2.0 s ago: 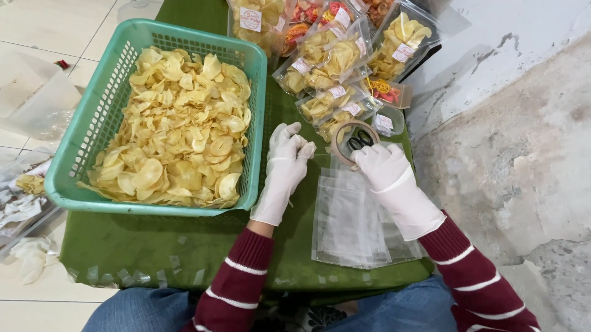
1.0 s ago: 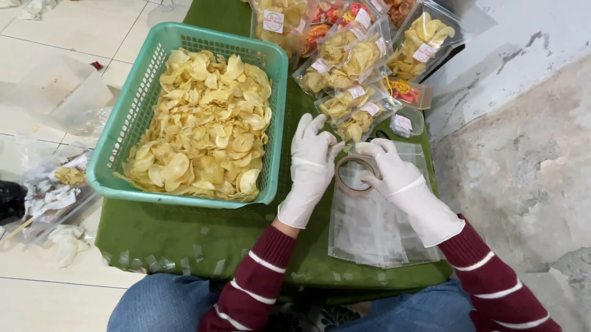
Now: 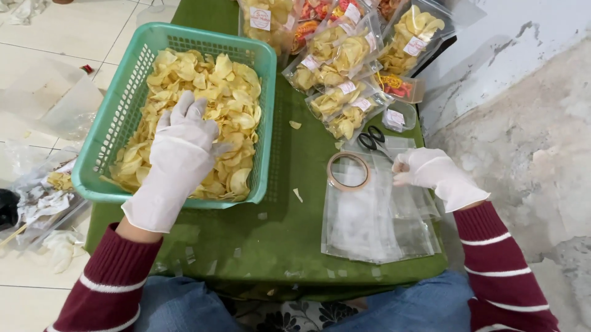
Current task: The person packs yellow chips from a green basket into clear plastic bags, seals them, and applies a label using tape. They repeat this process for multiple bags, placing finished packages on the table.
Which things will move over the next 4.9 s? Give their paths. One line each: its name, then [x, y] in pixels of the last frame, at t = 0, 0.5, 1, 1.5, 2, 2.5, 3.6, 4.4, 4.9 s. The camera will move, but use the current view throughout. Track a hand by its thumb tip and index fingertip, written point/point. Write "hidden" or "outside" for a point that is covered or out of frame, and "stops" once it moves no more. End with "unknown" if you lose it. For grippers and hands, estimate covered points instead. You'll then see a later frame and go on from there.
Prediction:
clear plastic zip bag: [397, 175] [397, 175] [397, 175] [395, 175] [445, 168] [328, 184] [372, 165] [296, 164] [298, 167]
left hand: [226, 153]/[212, 141] [252, 146]/[236, 142] [298, 180]/[284, 168] [297, 182]/[283, 175] [296, 175]/[280, 176] [298, 165]/[292, 168] [337, 199]/[315, 156] [320, 185]/[318, 160] [310, 186]/[314, 171]
right hand: [392, 182]/[398, 172] [406, 172]/[414, 157] [373, 198]/[371, 153] [405, 158]/[412, 161] [463, 131]/[464, 131] [350, 163]/[356, 160] [453, 162]/[430, 156] [326, 191]/[320, 169] [318, 202]/[322, 164]

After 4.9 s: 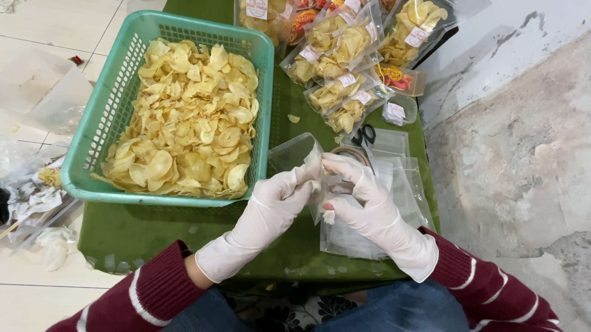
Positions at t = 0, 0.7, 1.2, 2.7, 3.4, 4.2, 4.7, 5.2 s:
clear plastic zip bag: [300, 168] [316, 140] [324, 113] [316, 88] [333, 123] [334, 125] [337, 136] [343, 102]
left hand: [310, 185]/[315, 170] [336, 162]/[333, 159] [338, 122]/[334, 127] [349, 114]/[351, 70] [340, 119]/[342, 95] [339, 118]/[339, 93] [336, 120]/[332, 112] [354, 128]/[350, 44]
right hand: [319, 202]/[324, 163] [360, 172]/[348, 133] [372, 126]/[367, 114] [358, 119]/[360, 93] [311, 166]/[357, 69] [291, 167]/[348, 85] [304, 179]/[344, 84] [340, 107]/[384, 40]

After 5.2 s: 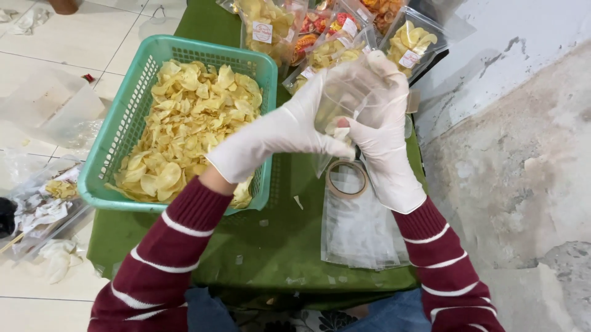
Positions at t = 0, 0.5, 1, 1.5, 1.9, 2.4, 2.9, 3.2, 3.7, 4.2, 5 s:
clear plastic zip bag: [342, 115] [324, 131] [327, 105] [324, 114] [328, 120] [316, 134] [323, 134] stops
handful of yellow chips: hidden hidden hidden hidden hidden hidden hidden hidden [230, 130] [243, 99] [329, 96]
left hand: [352, 139]/[348, 65] [349, 135]/[341, 89] [341, 104]/[317, 54] [343, 106]/[325, 51] [359, 140]/[352, 78] [345, 149]/[339, 89] [282, 128]/[284, 80] [231, 165]/[234, 108] [232, 150]/[234, 127] [257, 99]/[251, 98] [343, 95]/[358, 77]
right hand: [340, 120]/[377, 62] [323, 138]/[350, 74] [325, 155]/[359, 77] [315, 148]/[321, 90] [328, 147]/[358, 69] [325, 156]/[351, 70] [321, 138]/[331, 89] [319, 142]/[330, 91] [320, 139]/[334, 85] [319, 138]/[329, 88] [323, 138]/[332, 94]

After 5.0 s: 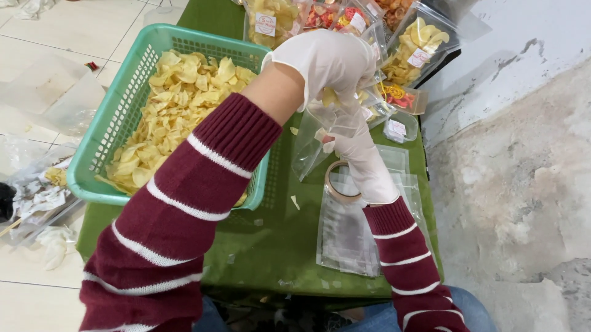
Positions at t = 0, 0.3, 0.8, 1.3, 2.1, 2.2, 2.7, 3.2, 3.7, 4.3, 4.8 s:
handful of yellow chips: [330, 96] [340, 101] [342, 103] [345, 105] [305, 157] [305, 157] stops
handful of yellow chips: hidden hidden hidden hidden hidden hidden hidden hidden [230, 142] [226, 81] [332, 58]
left hand: [344, 96]/[361, 77] [358, 94]/[348, 91] [352, 88]/[350, 93] [374, 89]/[364, 98] [373, 88]/[363, 100] [378, 83]/[366, 102] [376, 56]/[391, 66] [338, 42]/[334, 43] [238, 165]/[248, 122] [226, 97]/[230, 70] [329, 67]/[341, 36]
right hand: [321, 140]/[333, 94] [321, 141]/[331, 98] [325, 147]/[327, 108] [326, 145]/[327, 107] [327, 145]/[334, 94] [327, 145]/[331, 95] [328, 143]/[334, 94] [319, 140]/[332, 89] [315, 136]/[329, 88] [319, 143]/[329, 90] [325, 145]/[336, 89]

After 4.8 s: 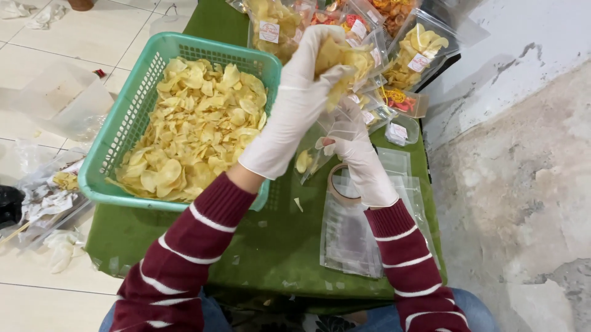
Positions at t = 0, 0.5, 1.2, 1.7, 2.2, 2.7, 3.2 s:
handful of yellow chips: [334, 65] [345, 85] [341, 100] [342, 107] [335, 115] [312, 154] [312, 157]
left hand: [331, 74]/[343, 44] [338, 92]/[360, 71] [342, 108]/[355, 88] [340, 105]/[353, 91] [322, 93]/[336, 101] [328, 106]/[362, 95] [355, 120]/[357, 97]
right hand: [328, 149]/[338, 94] [328, 150]/[342, 99] [321, 146]/[343, 105] [322, 142]/[334, 112] [327, 143]/[329, 123] [325, 140]/[334, 98] [323, 136]/[331, 107]

